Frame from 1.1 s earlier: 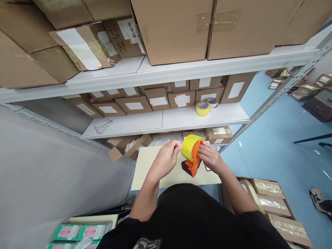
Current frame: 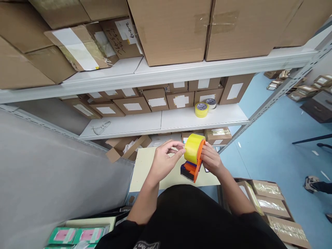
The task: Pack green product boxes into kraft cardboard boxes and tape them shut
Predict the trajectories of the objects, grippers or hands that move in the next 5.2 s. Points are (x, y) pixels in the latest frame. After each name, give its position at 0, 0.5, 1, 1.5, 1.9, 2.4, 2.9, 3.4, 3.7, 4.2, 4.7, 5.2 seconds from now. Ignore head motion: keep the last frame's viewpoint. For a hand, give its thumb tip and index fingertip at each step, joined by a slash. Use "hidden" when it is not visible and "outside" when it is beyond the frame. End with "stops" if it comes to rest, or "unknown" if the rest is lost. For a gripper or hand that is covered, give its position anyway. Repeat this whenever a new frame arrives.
orange tape dispenser with yellow tape roll: (193, 157) (193, 159) (193, 162) (193, 164) (191, 163) (188, 158) (186, 155) (188, 157) (188, 158) (189, 159) (190, 154) (192, 154)
left hand: (185, 149)/(185, 148) (196, 158)/(196, 152) (197, 159)/(193, 154) (187, 154)/(190, 156) (185, 153)/(188, 155) (180, 145)/(183, 141) (176, 142)/(181, 141) (179, 145)/(181, 133) (180, 145)/(180, 133) (181, 144)/(182, 136) (179, 143)/(181, 138) (176, 144)/(177, 139)
right hand: (201, 156)/(195, 158) (198, 158)/(193, 160) (197, 161)/(193, 162) (200, 160)/(193, 163) (198, 160)/(191, 162) (193, 159)/(188, 160) (190, 159)/(187, 158) (190, 161)/(188, 160) (192, 162)/(188, 161) (187, 172)/(190, 160) (189, 166)/(193, 157) (191, 167)/(196, 158)

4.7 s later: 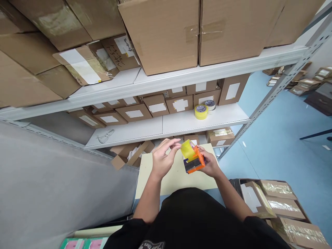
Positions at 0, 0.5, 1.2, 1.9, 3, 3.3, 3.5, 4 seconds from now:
orange tape dispenser with yellow tape roll: (192, 156) (193, 157) (192, 154) (190, 151) (187, 142) (191, 148) (191, 145) (193, 147)
left hand: (180, 146)/(181, 141) (176, 147)/(177, 142) (172, 148)/(175, 145) (160, 137)/(161, 136) (164, 123)/(168, 122) (149, 113)/(150, 111) (153, 118)/(153, 115) (157, 131)/(156, 126)
right hand: (191, 168)/(195, 159) (194, 169)/(198, 160) (193, 167)/(195, 157) (191, 165)/(194, 155) (186, 150)/(189, 144) (190, 153)/(192, 149) (190, 153)/(192, 147) (192, 158)/(194, 149)

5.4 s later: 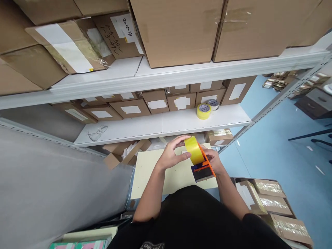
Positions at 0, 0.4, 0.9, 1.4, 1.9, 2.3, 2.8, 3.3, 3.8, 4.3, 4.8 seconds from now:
orange tape dispenser with yellow tape roll: (199, 159) (200, 161) (199, 161) (206, 163) (208, 158) (204, 162) (207, 160) (204, 156) (206, 155) (206, 159) (209, 159)
left hand: (192, 154)/(191, 137) (186, 141)/(189, 138) (183, 140)/(188, 137) (201, 162)/(201, 147) (201, 164)/(205, 152) (197, 153)/(198, 141) (200, 157)/(205, 152) (199, 149)/(196, 136) (199, 150)/(199, 142) (201, 155)/(201, 146) (204, 156)/(199, 144)
right hand: (201, 166)/(198, 160) (203, 165)/(199, 161) (200, 171)/(199, 164) (205, 170)/(202, 165) (205, 170)/(202, 160) (202, 172)/(202, 165) (207, 168)/(205, 162) (203, 167)/(203, 160) (204, 165)/(201, 157) (204, 166)/(205, 161) (208, 168)/(205, 161)

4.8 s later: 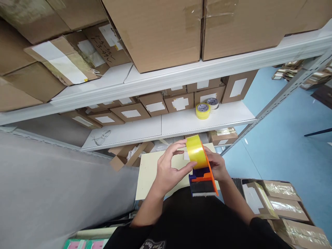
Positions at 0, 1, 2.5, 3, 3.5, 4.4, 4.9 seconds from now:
orange tape dispenser with yellow tape roll: (200, 165) (202, 171) (205, 180) (206, 182) (207, 181) (207, 180) (203, 181)
left hand: (194, 162)/(188, 150) (195, 166)/(185, 159) (201, 175)/(188, 157) (202, 178)/(183, 171) (204, 177)/(188, 166) (202, 179)/(194, 160) (199, 179)/(194, 165)
right hand: (199, 174)/(198, 166) (199, 179)/(200, 172) (204, 184)/(201, 180) (206, 193)/(202, 181) (208, 188)/(203, 179) (207, 179)/(208, 179) (205, 179)/(207, 180)

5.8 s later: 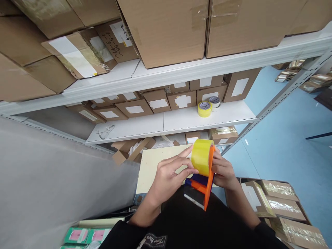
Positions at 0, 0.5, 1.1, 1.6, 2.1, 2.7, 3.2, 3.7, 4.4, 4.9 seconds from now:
orange tape dispenser with yellow tape roll: (201, 173) (200, 172) (199, 169) (197, 167) (198, 165) (197, 163) (198, 157) (194, 157) (197, 157) (202, 156)
left hand: (196, 170)/(195, 167) (197, 171)/(193, 155) (186, 157)/(189, 155) (182, 153)/(184, 157) (182, 154)/(184, 159) (187, 153)/(189, 153) (186, 153)/(188, 154) (190, 151)/(184, 146) (188, 141)/(186, 141) (183, 144)/(179, 142)
right hand: (202, 172)/(205, 176) (202, 170)/(204, 174) (202, 167)/(202, 172) (203, 166)/(198, 171) (203, 165)/(202, 169) (199, 164)/(202, 167) (198, 161)/(203, 162) (196, 162)/(199, 161) (197, 160)/(199, 158) (201, 160)/(202, 158)

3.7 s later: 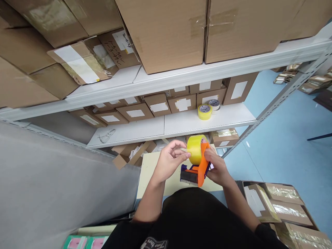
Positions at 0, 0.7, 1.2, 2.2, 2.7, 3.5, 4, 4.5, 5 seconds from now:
orange tape dispenser with yellow tape roll: (196, 160) (199, 161) (203, 159) (211, 161) (210, 160) (213, 160) (214, 153) (214, 152) (212, 158)
left hand: (192, 155)/(186, 149) (189, 145)/(187, 144) (185, 148)/(180, 146) (168, 137)/(170, 136) (170, 135)/(169, 132) (168, 136)/(168, 135) (168, 135)/(168, 134) (186, 130)/(184, 125) (204, 153)/(205, 143)
right hand: (198, 165)/(201, 164) (199, 164)/(201, 161) (203, 164)/(204, 161) (207, 168)/(209, 161) (207, 166)/(209, 162) (211, 167)/(213, 160) (212, 161)/(214, 156) (210, 159)/(214, 155) (211, 162)/(211, 161)

